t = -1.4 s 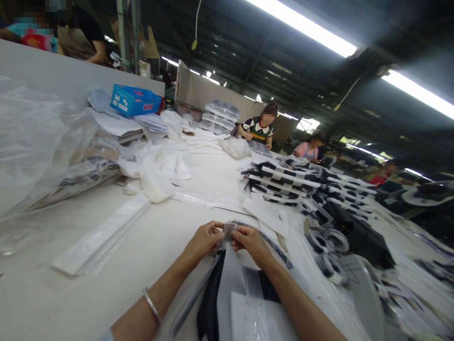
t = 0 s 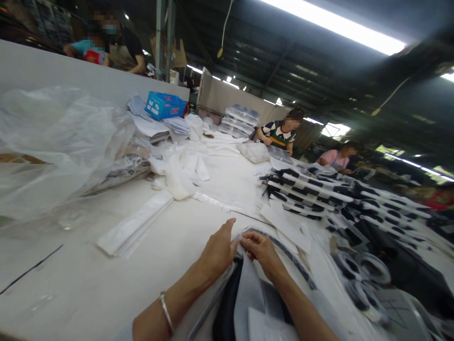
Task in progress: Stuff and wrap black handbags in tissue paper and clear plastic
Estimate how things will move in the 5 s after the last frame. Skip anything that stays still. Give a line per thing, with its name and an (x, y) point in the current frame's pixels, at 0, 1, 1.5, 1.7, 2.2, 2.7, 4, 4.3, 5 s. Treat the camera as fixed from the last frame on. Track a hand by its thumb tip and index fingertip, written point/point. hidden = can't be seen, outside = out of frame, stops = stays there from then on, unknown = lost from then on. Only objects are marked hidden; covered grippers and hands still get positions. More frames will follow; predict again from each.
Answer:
black handbag in white protective wrap: (259, 314) (259, 323) (260, 321) (260, 322) (262, 311) (288, 325) outside (271, 340) outside
paper hang tag: hidden (239, 241) (238, 244) (237, 244) (230, 236) (243, 253) stops
left hand: (235, 241)/(236, 221) (233, 243)/(225, 246) (225, 243)/(223, 245) (221, 239)/(218, 241) (207, 231)/(203, 234) (205, 223)/(203, 226) (259, 236)/(261, 228) (249, 238)/(251, 226) (246, 242)/(245, 240)
right hand: (239, 239)/(241, 241) (235, 242)/(235, 244) (238, 244)/(235, 242) (242, 241)/(236, 234) (237, 249)/(233, 250) (266, 238)/(261, 233) (385, 306)/(369, 281) (370, 304)/(355, 279) (291, 259)/(289, 262)

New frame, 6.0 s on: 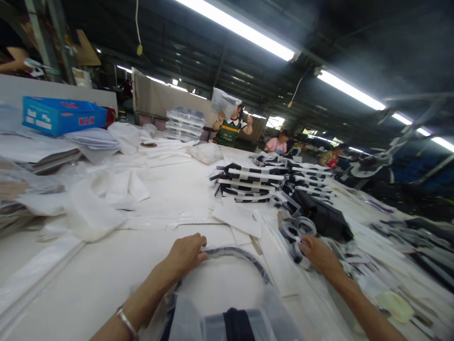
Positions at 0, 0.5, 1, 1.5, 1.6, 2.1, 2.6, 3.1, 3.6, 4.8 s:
black handbag in white protective wrap: (234, 324) (236, 321) (237, 334) outside outside outside outside outside outside outside
coiled strap wrapped in plastic: (299, 253) (299, 252) (283, 247) (225, 279) (225, 281) (216, 285) (209, 272) (216, 271) (215, 272) (215, 261)
left hand: (202, 255)/(204, 250) (201, 252)/(203, 253) (203, 252)/(205, 251) (205, 252)/(207, 251) (206, 253)/(207, 252) (199, 256)/(207, 250) (199, 252)/(204, 254) (211, 261)/(208, 254) (207, 258)/(210, 251) (214, 248)/(213, 246)
right hand: (300, 245)/(299, 244) (300, 257)/(297, 244) (272, 235)/(272, 228) (230, 264)/(219, 254) (228, 266)/(217, 258) (217, 268)/(211, 264) (213, 263)/(212, 256) (218, 257)/(219, 252) (216, 260)/(217, 253) (309, 267)/(312, 269)

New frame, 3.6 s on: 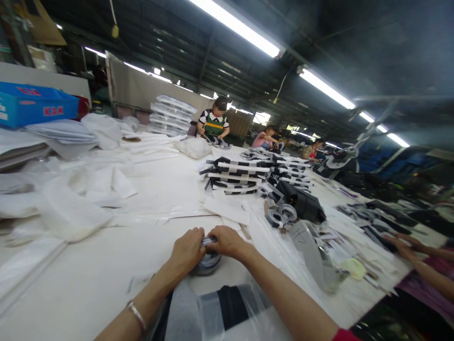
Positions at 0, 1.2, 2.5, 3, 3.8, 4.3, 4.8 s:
black handbag in white protective wrap: (228, 313) (229, 321) hidden hidden (233, 334) outside outside
coiled strap wrapped in plastic: (206, 258) (205, 248) hidden hidden (209, 245) (210, 245) (207, 250)
thin twist tie: hidden hidden hidden (326, 228) (292, 228) (224, 246) (223, 245)
left hand: (199, 246)/(201, 239) (205, 236)/(204, 235) unknown
right hand: (207, 247)/(208, 241) (289, 245)/(292, 246) (329, 237)/(324, 237) (330, 232)/(325, 234) (290, 239)/(290, 239) (224, 249)/(221, 253) (235, 273)/(227, 273)

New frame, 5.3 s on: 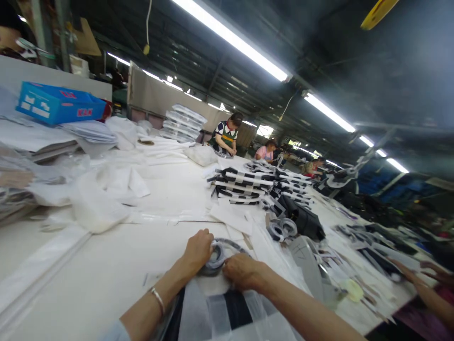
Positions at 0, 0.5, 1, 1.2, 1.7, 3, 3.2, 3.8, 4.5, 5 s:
black handbag in white protective wrap: (234, 316) (239, 337) (238, 338) (239, 334) (237, 334) (236, 340) outside stops
thin twist tie: (232, 247) (230, 246) (227, 263) (224, 264) (219, 250) (210, 241) (208, 239) (209, 236) (208, 240) (207, 242)
left hand: (208, 246)/(211, 244) (211, 246)/(212, 245) (212, 245)/(213, 244) (212, 243)/(214, 243) (212, 243)/(215, 239) (209, 231)/(199, 247) (213, 238)/(204, 248) (212, 243)/(203, 247) (208, 240)/(201, 244) (203, 242)/(203, 245)
right hand: (237, 279)/(233, 281) (228, 249)/(231, 248) (221, 260)/(221, 263) (222, 256)/(219, 259) (220, 249)/(217, 249) (218, 244)/(215, 245) (211, 247)/(211, 246) (211, 247)/(212, 246) (213, 252)/(211, 256) (210, 248)/(209, 251)

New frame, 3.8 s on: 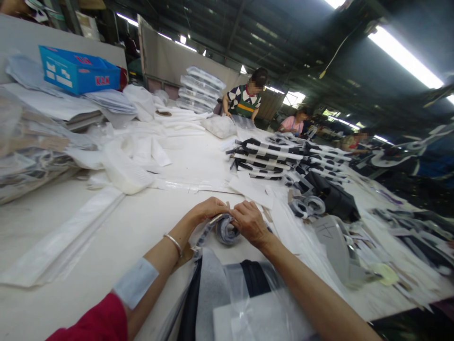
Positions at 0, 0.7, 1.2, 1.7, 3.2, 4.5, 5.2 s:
black handbag in white protective wrap: (252, 298) (250, 298) (250, 298) (249, 300) (258, 312) (257, 317) (255, 317)
coiled strap wrapped in plastic: (228, 229) (227, 229) (225, 230) (226, 232) (236, 233) (240, 252) (232, 250)
thin twist tie: (228, 207) (226, 210) (225, 211) (226, 212) (241, 223) (237, 240) (235, 235)
left hand: (231, 213)/(221, 215) (227, 209)/(220, 213) (222, 211)/(222, 214) (226, 213)/(222, 216) (243, 231)/(241, 222) (238, 255)/(237, 236) (236, 246)/(235, 236)
right hand: (229, 216)/(231, 216) (231, 221)/(229, 224) (228, 217)/(227, 220) (231, 219)/(229, 226) (244, 227)/(246, 227) (243, 244)/(240, 241) (245, 238)/(238, 240)

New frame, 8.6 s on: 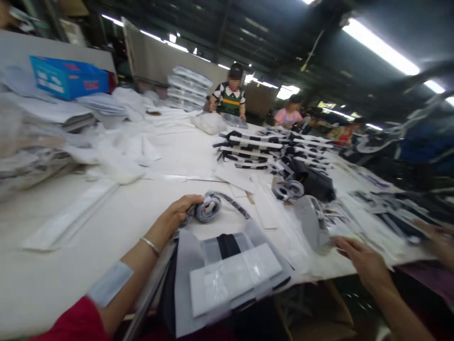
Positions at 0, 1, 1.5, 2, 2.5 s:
left hand: (204, 200)/(203, 201) (203, 202)/(202, 200) (203, 194)/(198, 200) (201, 198)/(200, 200) (189, 186)/(188, 188)
right hand: (333, 235)/(333, 238) (201, 201)/(208, 202) (200, 200)/(210, 202) (204, 205)/(199, 195) (211, 202)/(208, 189)

